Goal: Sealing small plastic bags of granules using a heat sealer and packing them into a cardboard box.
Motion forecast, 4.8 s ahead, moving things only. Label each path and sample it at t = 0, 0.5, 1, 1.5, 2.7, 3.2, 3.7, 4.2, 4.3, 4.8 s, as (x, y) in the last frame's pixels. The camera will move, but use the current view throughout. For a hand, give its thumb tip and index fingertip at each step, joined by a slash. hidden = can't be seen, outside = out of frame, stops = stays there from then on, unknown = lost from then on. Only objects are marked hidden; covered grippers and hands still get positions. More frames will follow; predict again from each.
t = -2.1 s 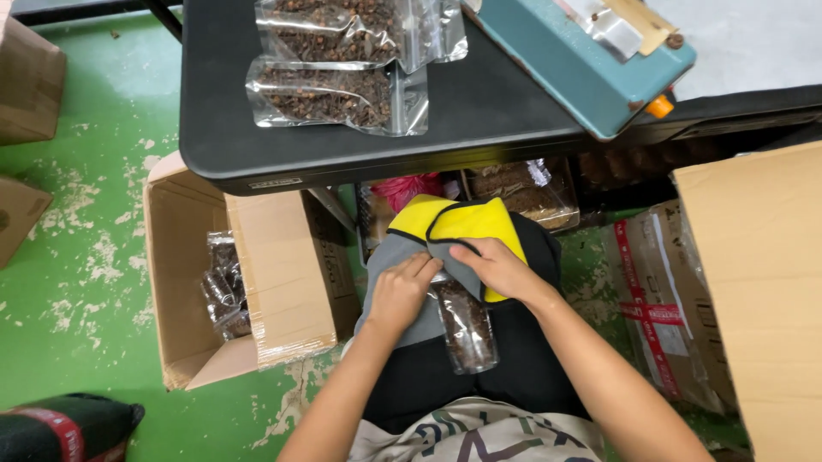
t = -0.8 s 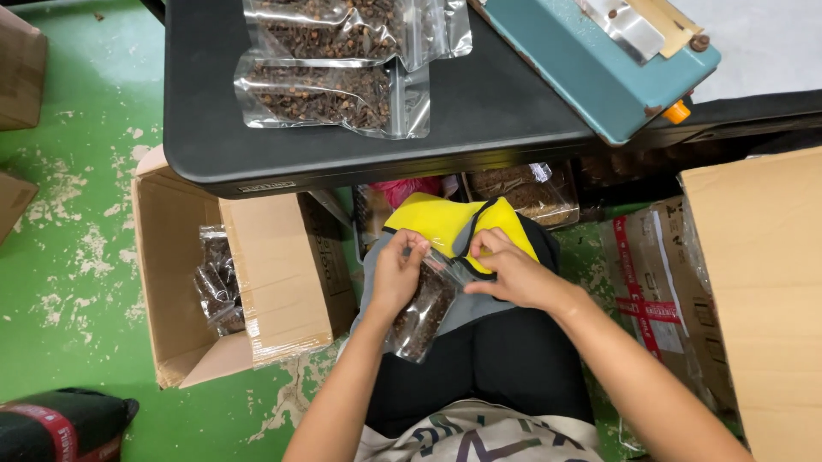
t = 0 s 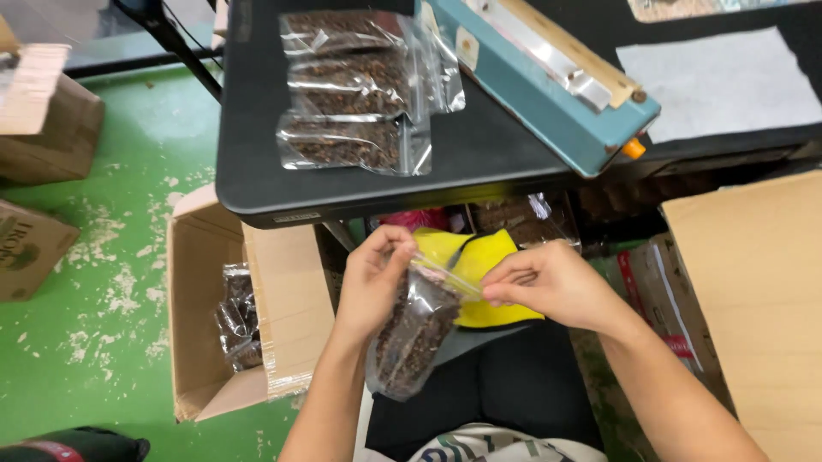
clear bag of brown granules: (417, 327) (515, 156) (495, 113) stops
teal heat sealer: (539, 74) (539, 74) outside (522, 5) (526, 16) (527, 12) (527, 16) (533, 22) (535, 22) (545, 27)
left hand: (413, 242)/(417, 242) (483, 185)/(481, 122) (470, 98)/(461, 74) (470, 97)/(461, 70) (467, 90)/(459, 67) (470, 93)/(462, 70) (459, 108)/(456, 81) (459, 114)/(456, 84) (459, 114)/(456, 83) (462, 122)/(462, 93)
right hand: (486, 292)/(478, 287) (612, 111)/(608, 116) outside (588, 31)/outside (595, 43)/(568, 2) (603, 39)/(570, 0) (639, 49)/(594, 66) (642, 56)/(630, 79) (642, 55)/(630, 80) (644, 35)/(625, 66)

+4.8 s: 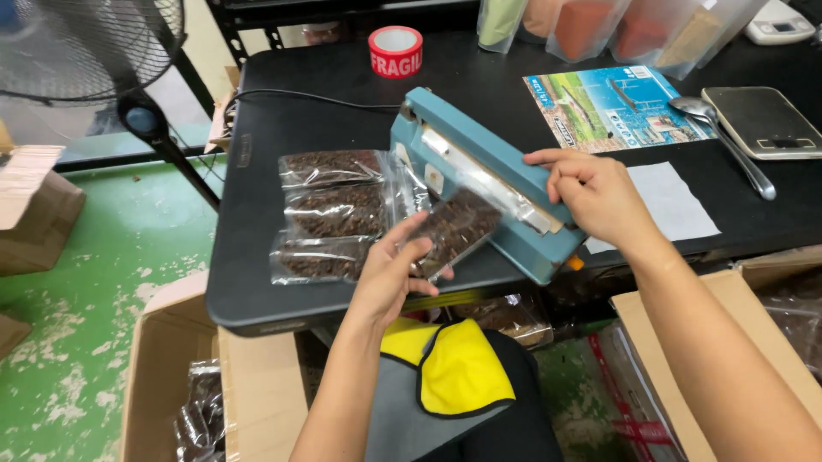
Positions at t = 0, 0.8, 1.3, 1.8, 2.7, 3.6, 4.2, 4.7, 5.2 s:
clear bag of brown granules: (456, 231) (429, 434) stops
clear bag of brown granules: (337, 209) (387, 224) (452, 220) (456, 216) (455, 217) (451, 222) (469, 428) stops
clear bag of brown granules: (324, 261) (324, 261) (324, 261) (324, 261) (324, 261) (324, 261) (324, 261) (437, 230) (453, 226)
left hand: (429, 246)/(429, 218) (383, 256)/(363, 224) (455, 244)/(431, 215) (464, 244)/(440, 218) (462, 245)/(437, 221) (451, 260)/(421, 239) (405, 315)/(367, 250) (428, 261)/(411, 233) (447, 255)/(430, 231)
right hand: (563, 184)/(553, 205) (565, 157)/(545, 178) (561, 166)/(545, 188) (558, 187)/(542, 208) (559, 194)/(545, 213) (560, 194)/(547, 215) (565, 171)/(552, 191) (564, 164)/(549, 185) (560, 187)/(545, 207)

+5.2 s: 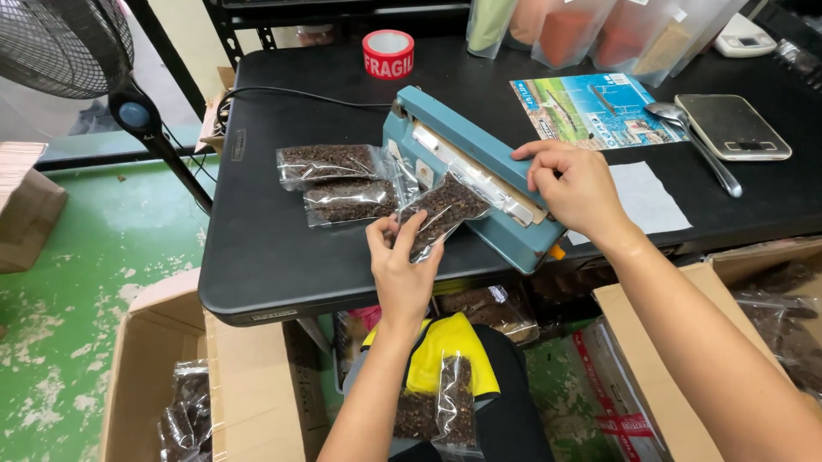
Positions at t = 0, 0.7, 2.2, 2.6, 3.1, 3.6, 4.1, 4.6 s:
clear bag of brown granules: (443, 210) (446, 209) (448, 210) (439, 211) (357, 247) stops
clear bag of brown granules: (331, 163) (331, 163) (331, 163) (331, 163) (330, 155) (446, 212) stops
left hand: (438, 241)/(421, 217) (439, 239)/(424, 216) (441, 244)/(421, 217) (437, 245)/(420, 217) (318, 173)/(310, 147) (441, 248)/(431, 230) stops
right hand: (542, 174)/(529, 194) (542, 177)/(528, 196) (544, 182)/(533, 200) (546, 174)/(537, 192) (548, 162)/(535, 179) (547, 156)/(537, 176) (544, 178)/(532, 198) (543, 181)/(531, 200)

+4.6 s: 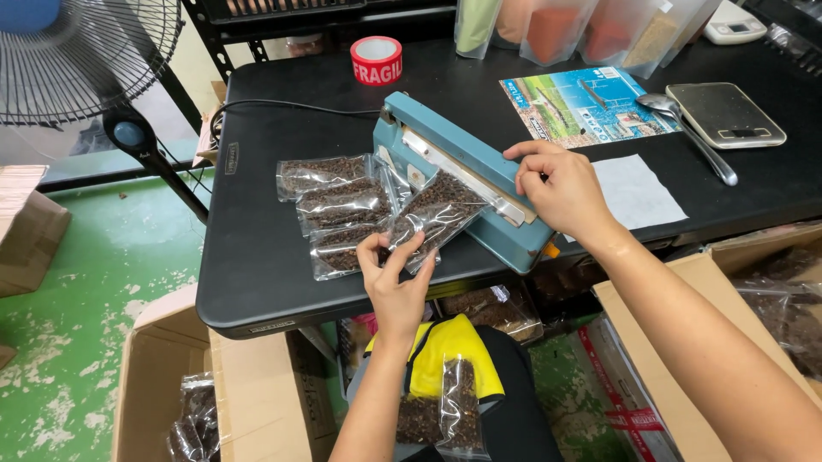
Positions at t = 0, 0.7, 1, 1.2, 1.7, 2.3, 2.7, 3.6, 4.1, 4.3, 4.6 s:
clear bag of brown granules: (420, 420) (420, 420) (420, 420) (420, 420) (420, 420) (415, 441) (322, 454) hidden hidden hidden hidden
clear bag of brown granules: (460, 406) (460, 406) (460, 406) (460, 406) (460, 406) (457, 443) (342, 438) hidden hidden hidden hidden
clear bag of brown granules: (339, 252) (339, 252) (339, 252) (339, 252) (339, 252) (339, 252) (339, 252) (339, 252) (267, 303) (116, 405) outside
clear bag of brown granules: (435, 214) (438, 215) (438, 214) (438, 215) (436, 218) (417, 395) (313, 421) hidden hidden hidden hidden
left hand: (432, 253)/(420, 237) (433, 255)/(421, 237) (433, 257)/(420, 237) (432, 257)/(421, 238) (434, 257)/(421, 239) (412, 438)/(406, 412) outside/(301, 460) (360, 295)/(336, 240) (256, 344)/(229, 309) (139, 434)/(82, 430) (201, 387)/(136, 378)
right hand: (530, 179)/(519, 198) (534, 182)/(523, 200) (534, 183)/(523, 200) (534, 183)/(522, 199) (531, 175)/(519, 188) (451, 404)/(460, 366) (346, 450)/(345, 386) (401, 229)/(386, 192) (369, 257)/(351, 233) (214, 412)/(184, 383) (257, 294)/(223, 256)

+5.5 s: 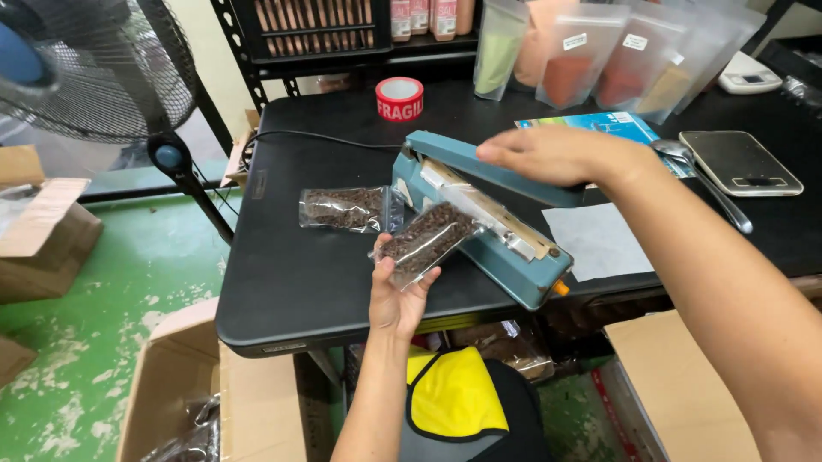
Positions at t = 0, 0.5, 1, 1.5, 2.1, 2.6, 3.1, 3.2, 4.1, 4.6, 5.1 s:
clear bag of brown granules: (429, 241) (443, 245) (447, 249) (445, 250) (447, 250) (444, 249) (445, 252) (448, 253) (366, 259) stops
clear bag of brown granules: (349, 208) (349, 208) (349, 208) (349, 208) (349, 208) (349, 208) (349, 208) (349, 208) (391, 221) (448, 244) (444, 249)
left hand: (393, 255)/(387, 234) (415, 262)/(404, 240) (419, 265)/(410, 242) (417, 268)/(406, 244) (421, 271)/(409, 247) (421, 273)/(409, 248) (424, 276)/(406, 248) (428, 277)/(408, 250) (374, 235)/(360, 224) (426, 251)/(412, 244) (426, 262)/(413, 254)
right hand: (479, 146)/(479, 151) (477, 176)/(473, 175) (476, 192)/(475, 180) (475, 201)/(475, 185) (478, 203)/(476, 186) (479, 207)/(477, 189) (490, 198)/(480, 187) (492, 198)/(480, 188) (483, 167)/(479, 171) (481, 175)/(476, 176) (481, 198)/(475, 186)

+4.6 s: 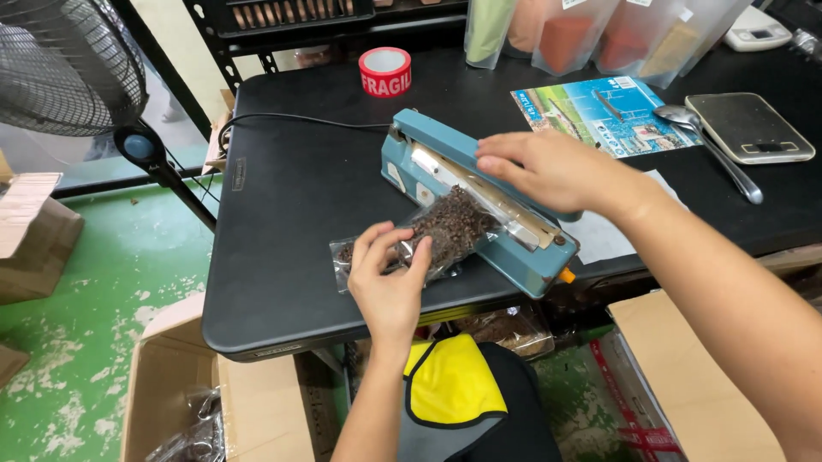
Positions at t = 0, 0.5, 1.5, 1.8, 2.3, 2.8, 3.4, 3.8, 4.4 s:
clear bag of brown granules: (356, 261) (356, 261) (356, 261) (356, 261) (356, 261) (368, 264) (147, 380) hidden hidden
clear bag of brown granules: (447, 231) (443, 236) (445, 236) (449, 236) (450, 242) (451, 235) (242, 302) hidden hidden
teal heat sealer: (479, 199) (477, 199) (478, 198) (479, 198) (476, 199) (478, 196) (440, 182) stops
left hand: (423, 241)/(408, 233) (425, 253)/(410, 245) (428, 255)/(411, 247) (429, 258)/(412, 250) (443, 304)/(422, 242) (451, 284)/(413, 226) (265, 360)/(210, 321) (212, 390)/(162, 352) (773, 447)/(799, 414)
right hand: (481, 155)/(475, 156) (481, 181)/(474, 167) (481, 179)/(476, 165) (484, 183)/(478, 168) (478, 188)/(479, 170) (481, 187)/(480, 168) (271, 344)/(220, 292) (216, 419)/(175, 391) (791, 413)/(790, 381)

